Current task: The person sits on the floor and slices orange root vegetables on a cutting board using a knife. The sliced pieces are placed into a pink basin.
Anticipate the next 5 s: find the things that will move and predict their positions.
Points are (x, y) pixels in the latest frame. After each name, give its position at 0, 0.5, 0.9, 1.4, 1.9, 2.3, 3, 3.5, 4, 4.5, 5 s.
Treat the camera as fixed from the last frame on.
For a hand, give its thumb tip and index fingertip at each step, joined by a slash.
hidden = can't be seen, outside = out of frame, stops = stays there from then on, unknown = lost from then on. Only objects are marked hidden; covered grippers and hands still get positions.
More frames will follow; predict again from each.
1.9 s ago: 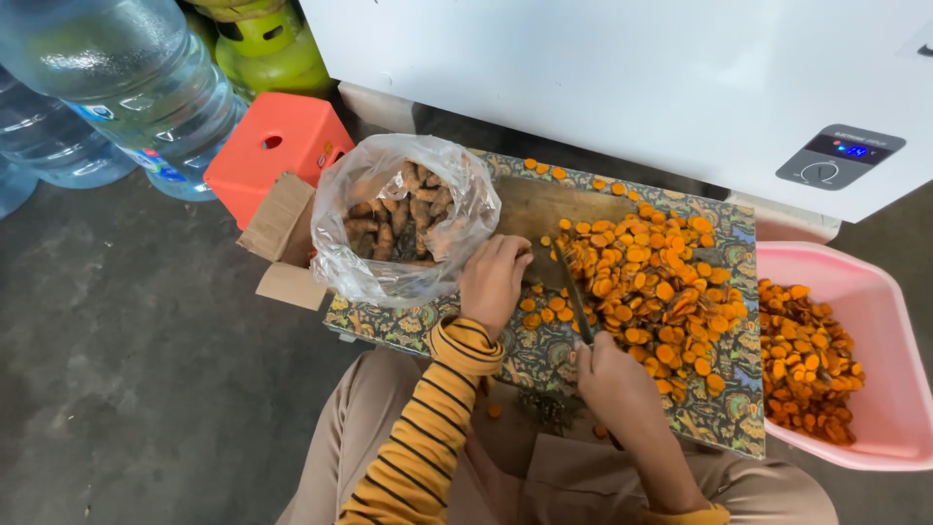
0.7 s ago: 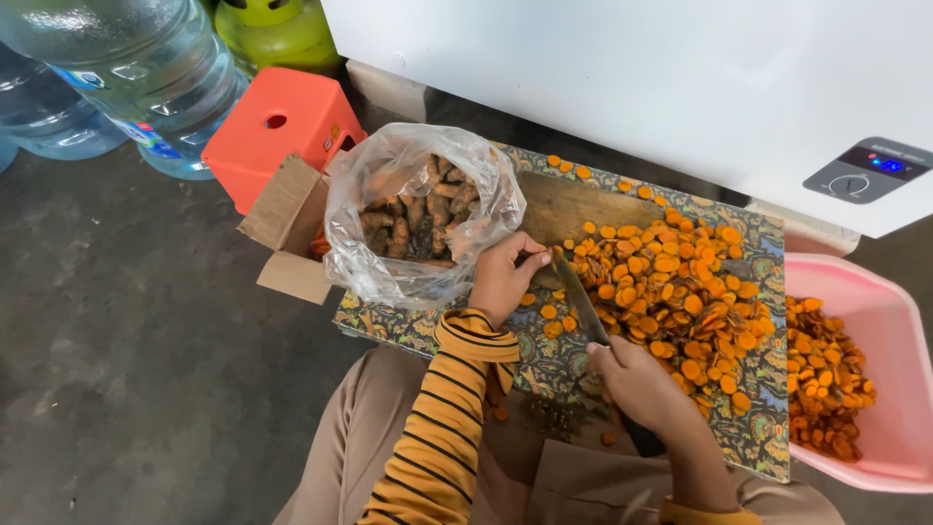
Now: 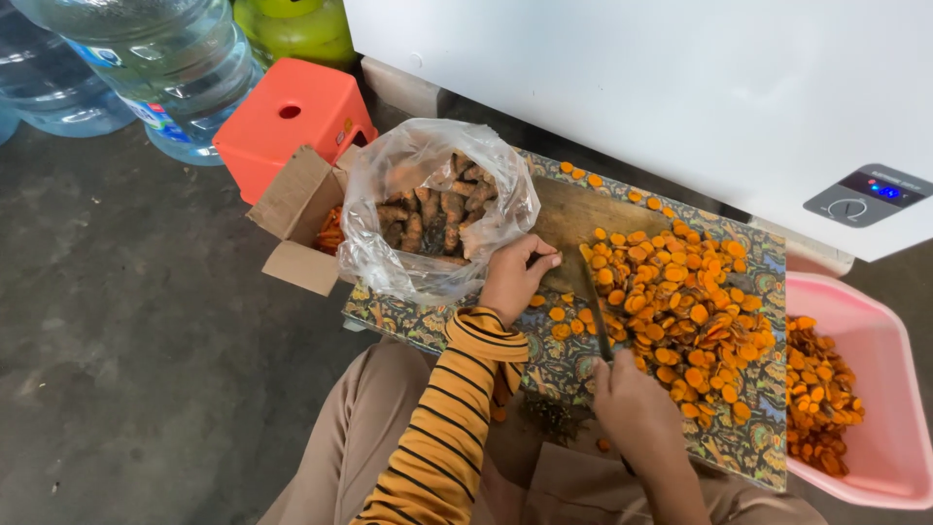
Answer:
black-handled kitchen knife: (605, 347) (583, 334) (586, 340) (584, 330) (589, 339) (591, 334) (593, 333) (595, 332) (592, 332) (591, 326) (641, 336)
left hand: (557, 256)/(555, 259) (556, 255)/(555, 262) (555, 251)/(554, 258) (552, 254)/(554, 260) (554, 253)/(554, 258) (552, 256)/(553, 257) (555, 252)/(554, 253) (562, 249)/(562, 246) (562, 246)/(561, 247) (564, 251)/(558, 253) (480, 219)/(480, 210)
right hand: (595, 363)/(605, 385) (580, 360)/(590, 382) (576, 354)/(590, 380) (577, 347)/(591, 368) (579, 353)/(596, 378) (581, 349)/(595, 375) (584, 347)/(596, 373) (586, 344)/(598, 374) (584, 345)/(599, 368) (584, 341)/(597, 366) (626, 338)/(619, 367)

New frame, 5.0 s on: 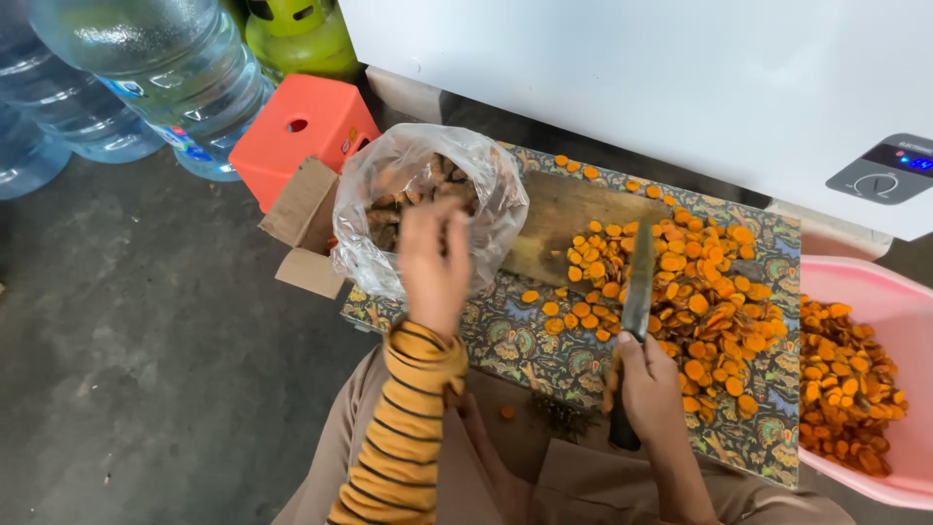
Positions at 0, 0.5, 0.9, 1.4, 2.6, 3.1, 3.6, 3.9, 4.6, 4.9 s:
black-handled kitchen knife: (634, 331) (639, 338) (630, 338) (593, 341) (591, 345) (601, 348) (586, 342) stops
long brown turmeric root: hidden (423, 204) (555, 258) (538, 253) (545, 253) (546, 261) (547, 263) (544, 264) (543, 259) (543, 255)
left hand: (464, 219)/(464, 209) (443, 208)/(419, 200) (537, 262)/(533, 233) (522, 256)/(520, 234) (553, 251)/(537, 252) stops
right hand: (620, 333)/(613, 362) (626, 347)/(615, 355) (626, 356)/(608, 347) (590, 361)/(592, 359) (589, 370)/(605, 338) (595, 372)/(609, 378) (578, 361)/(587, 379) (573, 363)/(590, 381) (579, 364)/(594, 371) (575, 361)/(591, 382)

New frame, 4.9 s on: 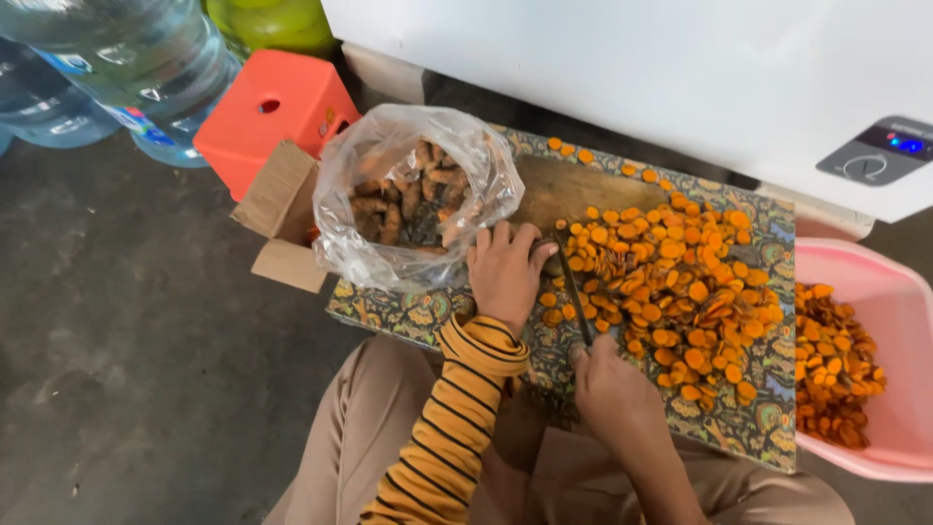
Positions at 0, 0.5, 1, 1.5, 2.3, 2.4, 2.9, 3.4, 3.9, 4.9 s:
black-handled kitchen knife: (585, 330) (581, 328) (579, 323) (574, 318) stops
right hand: (576, 352)/(592, 373) (575, 350)/(591, 368) (572, 344)/(586, 359) (566, 340)/(583, 355) (564, 336)/(582, 352) (567, 345)/(586, 361) (565, 338)/(579, 347) (563, 337)/(579, 344) (566, 343)/(582, 358) (565, 337)/(581, 355)

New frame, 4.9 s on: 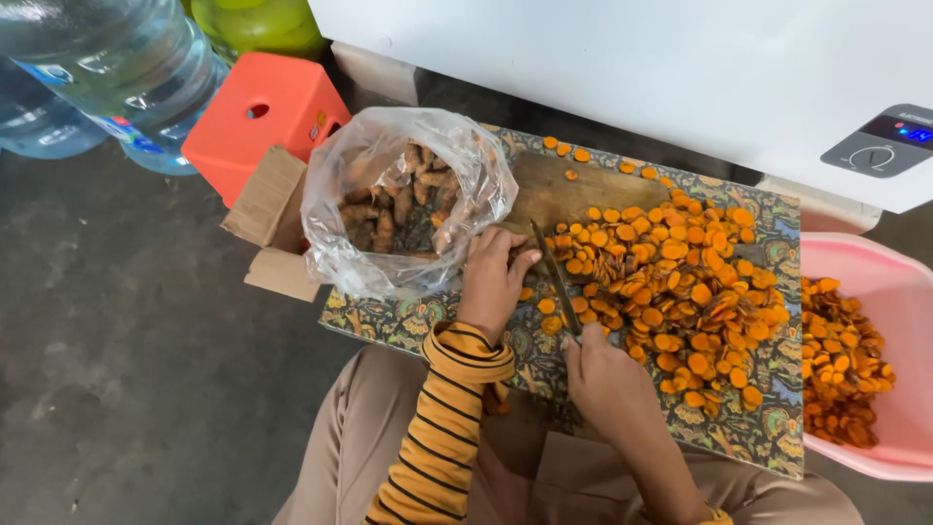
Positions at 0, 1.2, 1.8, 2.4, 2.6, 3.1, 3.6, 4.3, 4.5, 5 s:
black-handled kitchen knife: (573, 321) (574, 327) (572, 326) (585, 312) (606, 319) (584, 304) (551, 287) stops
long brown turmeric root: (522, 249) (523, 251) (521, 251) (515, 247) (514, 256) (504, 245) (494, 242) stops
large handful of orange turmeric slices: (691, 290) (691, 290) (691, 290) (691, 290) (691, 290) (691, 290) (692, 306) (692, 277) (705, 275) outside
left hand: (537, 249)/(524, 250) (538, 252)/(525, 250) (538, 253)/(523, 249) (534, 257)/(516, 249) (534, 273)/(513, 261) (527, 258)/(507, 243) (711, 268)/(646, 206) (720, 253)/(694, 242) (730, 240)/(705, 232) outside
right hand: (565, 342)/(582, 359) (567, 351)/(586, 365) (569, 347)/(586, 352) (580, 329)/(588, 350) (600, 337)/(610, 358) (585, 325)/(595, 322) (765, 309)/(831, 303) (730, 279)/(751, 254) (743, 275)/(760, 248) outside

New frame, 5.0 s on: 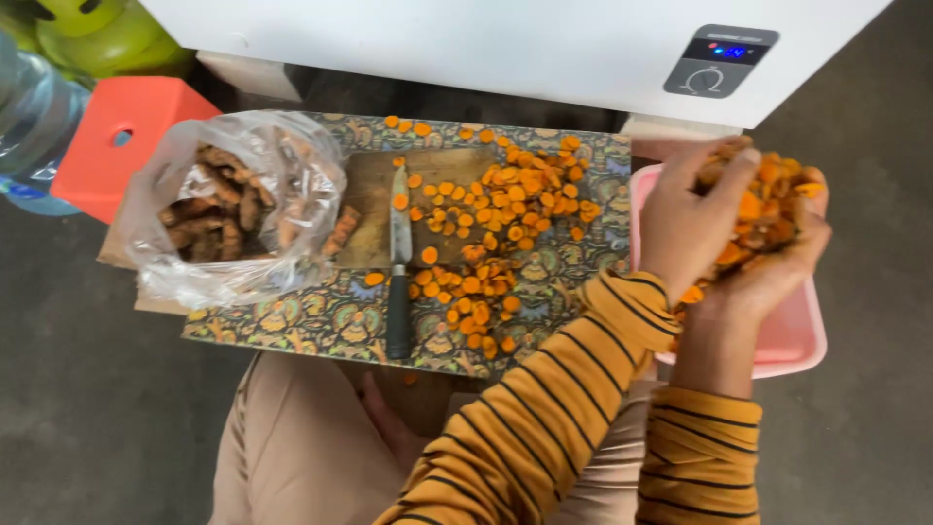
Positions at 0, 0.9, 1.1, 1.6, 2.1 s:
large handful of orange turmeric slices: (758, 209) (728, 252) (694, 254) stops
small bunch of orange turmeric slices: (503, 219) (503, 219) (503, 219) (506, 225) (517, 253)
left hand: (746, 158)/(744, 146) (777, 249)/(723, 209) (786, 294)/(742, 224) (561, 341)/(475, 273) (541, 310)/(464, 249)
right hand: (798, 208)/(799, 175) (766, 239)/(769, 227) (759, 200)/(755, 192) (493, 156)/(510, 135) (482, 231)/(472, 208)

